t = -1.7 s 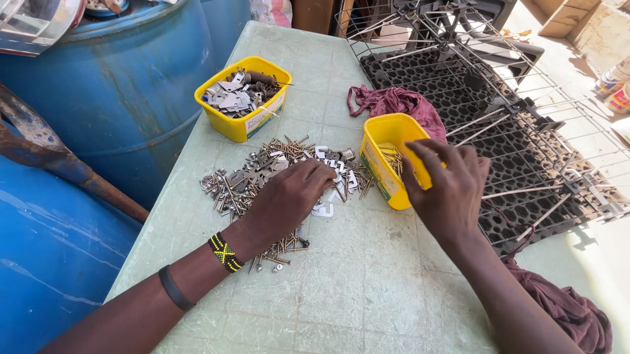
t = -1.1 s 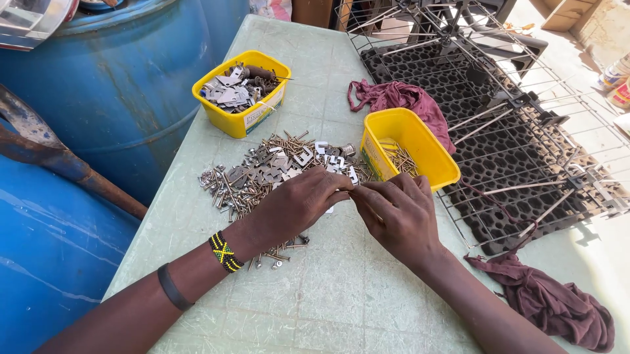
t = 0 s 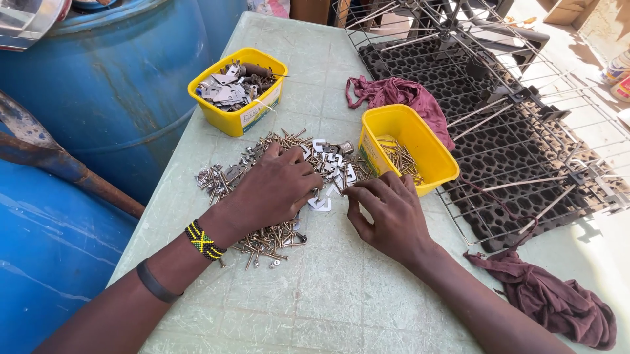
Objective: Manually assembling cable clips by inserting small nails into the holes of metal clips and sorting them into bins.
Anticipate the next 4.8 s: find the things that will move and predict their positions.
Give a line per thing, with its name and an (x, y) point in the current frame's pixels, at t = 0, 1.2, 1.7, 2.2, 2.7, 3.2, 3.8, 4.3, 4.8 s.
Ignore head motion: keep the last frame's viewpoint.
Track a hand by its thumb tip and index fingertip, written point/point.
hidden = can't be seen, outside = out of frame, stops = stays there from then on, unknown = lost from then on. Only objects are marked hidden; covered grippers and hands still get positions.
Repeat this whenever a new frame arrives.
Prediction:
brass nail: hidden (330, 195) (342, 180) hidden hidden hidden hidden hidden hidden
brass nail: hidden hidden hidden (330, 175) (345, 190) (411, 140) hidden hidden hidden
brass nail: hidden hidden hidden hidden hidden hidden (333, 205) (337, 195) (396, 150)
left hand: (311, 192)/(312, 187) (322, 183)/(326, 174) (319, 179)/(328, 171) (328, 171)/(327, 161) (343, 186)/(341, 180) (324, 201)/(317, 193) (310, 194)/(310, 195) (318, 195)/(315, 192) (323, 180)/(324, 176)
right hand: (354, 197)/(344, 192) (337, 195)/(338, 192) (353, 188)/(344, 179) (396, 158)/(395, 149) (350, 192)/(350, 193) (414, 142)/(425, 140) (343, 207)/(346, 204) (349, 201)/(352, 193) (400, 153)/(405, 148)

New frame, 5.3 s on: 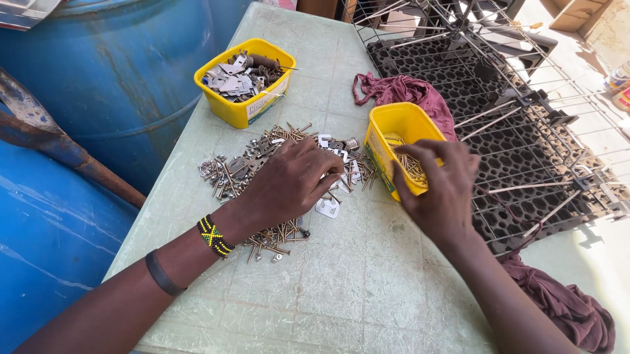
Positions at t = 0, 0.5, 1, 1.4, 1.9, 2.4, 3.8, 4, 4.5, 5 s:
brass nail: (340, 174) (360, 175) (402, 145) hidden hidden hidden hidden hidden hidden hidden
brass nail: hidden hidden hidden hidden (337, 200) (400, 151) hidden hidden hidden hidden
brass nail: hidden hidden hidden hidden hidden hidden (413, 147) (431, 132) hidden hidden
left hand: (339, 173)/(341, 168) (344, 189)/(347, 169) (323, 195)/(322, 193) (324, 197)/(323, 194) (337, 187)/(336, 182) (338, 197)/(338, 188) (329, 185)/(322, 184) (328, 189)/(320, 187) (322, 190)/(313, 188) (325, 194)/(317, 192)
right hand: (395, 162)/(399, 148) (377, 177)/(371, 171) (407, 156)/(404, 142) (429, 143)/(434, 133) (347, 200)/(347, 187) (402, 158)/(404, 155) (419, 150)/(419, 145) (444, 141)/(442, 126) (359, 200)/(348, 196) (344, 202)/(342, 198)

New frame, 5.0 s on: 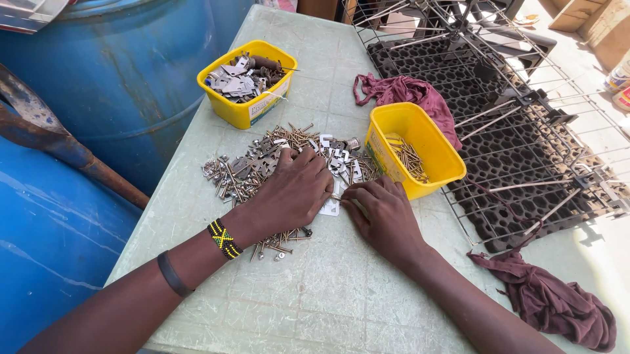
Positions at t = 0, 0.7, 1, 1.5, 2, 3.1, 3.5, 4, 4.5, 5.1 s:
brass nail: (336, 199) (411, 130) hidden hidden hidden hidden hidden hidden hidden hidden
brass nail: hidden hidden hidden (359, 181) (405, 150) hidden hidden hidden hidden hidden
left hand: (326, 193)/(319, 192) (326, 170)/(330, 167) (340, 175)/(342, 174) (324, 168)/(328, 166) (328, 237)/(316, 216) (354, 204)/(351, 184) (316, 239)/(307, 228) (310, 237)/(301, 235) (307, 256)/(300, 244) (307, 257)/(299, 248)
right hand: (346, 202)/(344, 197) (424, 145)/(427, 139) (380, 176)/(380, 164) (369, 186)/(361, 183) (411, 159)/(406, 147) (356, 204)/(355, 194) (439, 145)/(446, 126) (392, 178)/(375, 177) (374, 193)/(361, 196) (368, 197)/(358, 203)

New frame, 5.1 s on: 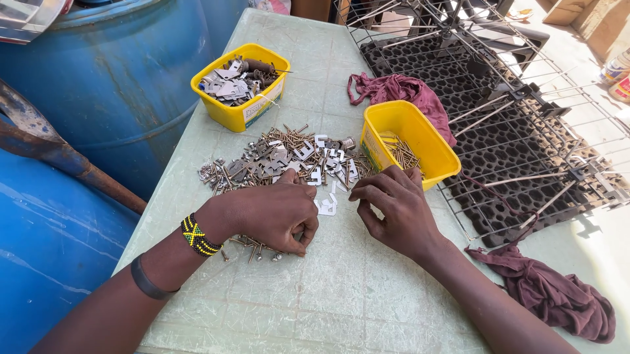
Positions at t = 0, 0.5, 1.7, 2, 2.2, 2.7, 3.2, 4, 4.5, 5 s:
brass nail: (298, 236) (335, 204) hidden hidden hidden hidden hidden hidden hidden hidden
dark-headed screw: hidden hidden hidden (283, 249) (287, 248) (338, 188) (346, 176) hidden hidden hidden
brass nail: hidden hidden hidden hidden hidden hidden (336, 174) (345, 184) hidden hidden
left hand: (304, 256)/(296, 248) (335, 207)/(335, 202) (327, 175)/(322, 174) (328, 178)/(321, 177) (327, 179)/(322, 178) (340, 203)/(345, 182) (329, 173)/(335, 168) (338, 183)/(342, 174) (342, 183)/(343, 184) (344, 180)/(343, 179)
right hand: (363, 195)/(353, 201) (335, 219)/(332, 202) (278, 261)/(285, 245) (282, 256)/(286, 248) (287, 256)/(290, 245) (344, 196)/(345, 192) (352, 183)/(354, 171) (350, 191)/(346, 177) (359, 189)/(354, 180) (392, 161)/(389, 149)

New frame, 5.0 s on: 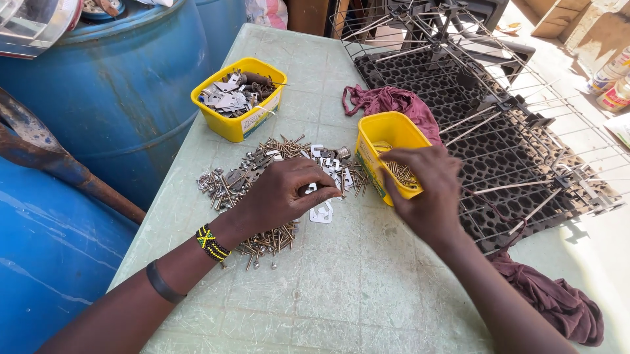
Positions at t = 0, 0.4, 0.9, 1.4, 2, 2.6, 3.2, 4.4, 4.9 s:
flat notched metal clip: (321, 213) (321, 213) (323, 215) (325, 211) (264, 111) hidden hidden hidden hidden
thin silver metal clip: hidden hidden hidden hidden (320, 209) (322, 213) (328, 217) (218, 97) hidden
brass nail: (341, 194) (341, 196) (413, 139) hidden hidden hidden hidden hidden hidden
left hand: (339, 189)/(338, 188) (341, 196)/(340, 190) (328, 225)/(323, 209) (325, 218)/(319, 209) (265, 120)/(266, 116) (230, 118)/(232, 110) (319, 189)/(319, 178) (201, 110)/(212, 101) (286, 154)/(293, 137)
right hand: (386, 170)/(382, 159) (346, 200)/(345, 194) (420, 151)/(418, 137) (342, 214)/(334, 200) (330, 220)/(322, 211) (329, 220)/(328, 211) (338, 223)/(340, 214) (334, 209)/(326, 194) (339, 206)/(334, 187)

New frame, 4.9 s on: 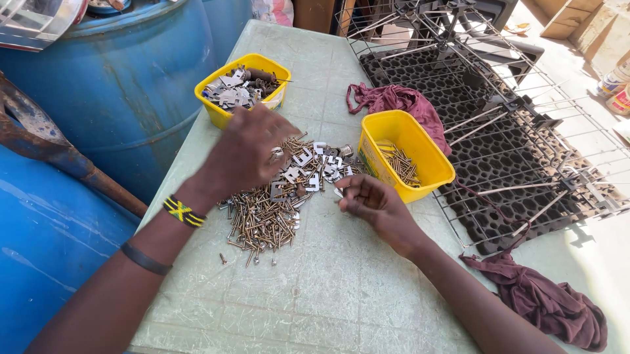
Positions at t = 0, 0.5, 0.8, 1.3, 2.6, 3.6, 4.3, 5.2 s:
small silver metal clip: (339, 193) (337, 185) (229, 95) hidden hidden hidden hidden hidden
brass nail: hidden hidden hidden hidden hidden hidden (335, 189) (405, 148)
left hand: (288, 150)/(296, 133) (329, 185)/(329, 182) (227, 101)/(225, 100) (210, 101)/(217, 94) (327, 187)/(328, 184) (309, 203)/(302, 197) (331, 182)/(335, 181) (297, 201)/(302, 199)
right hand: (341, 204)/(336, 184) (344, 194)/(339, 185) (339, 199)/(333, 200) (326, 216)/(324, 214) (343, 189)/(344, 183) (362, 195)/(349, 200) (339, 199)/(340, 189) (415, 152)/(408, 145)

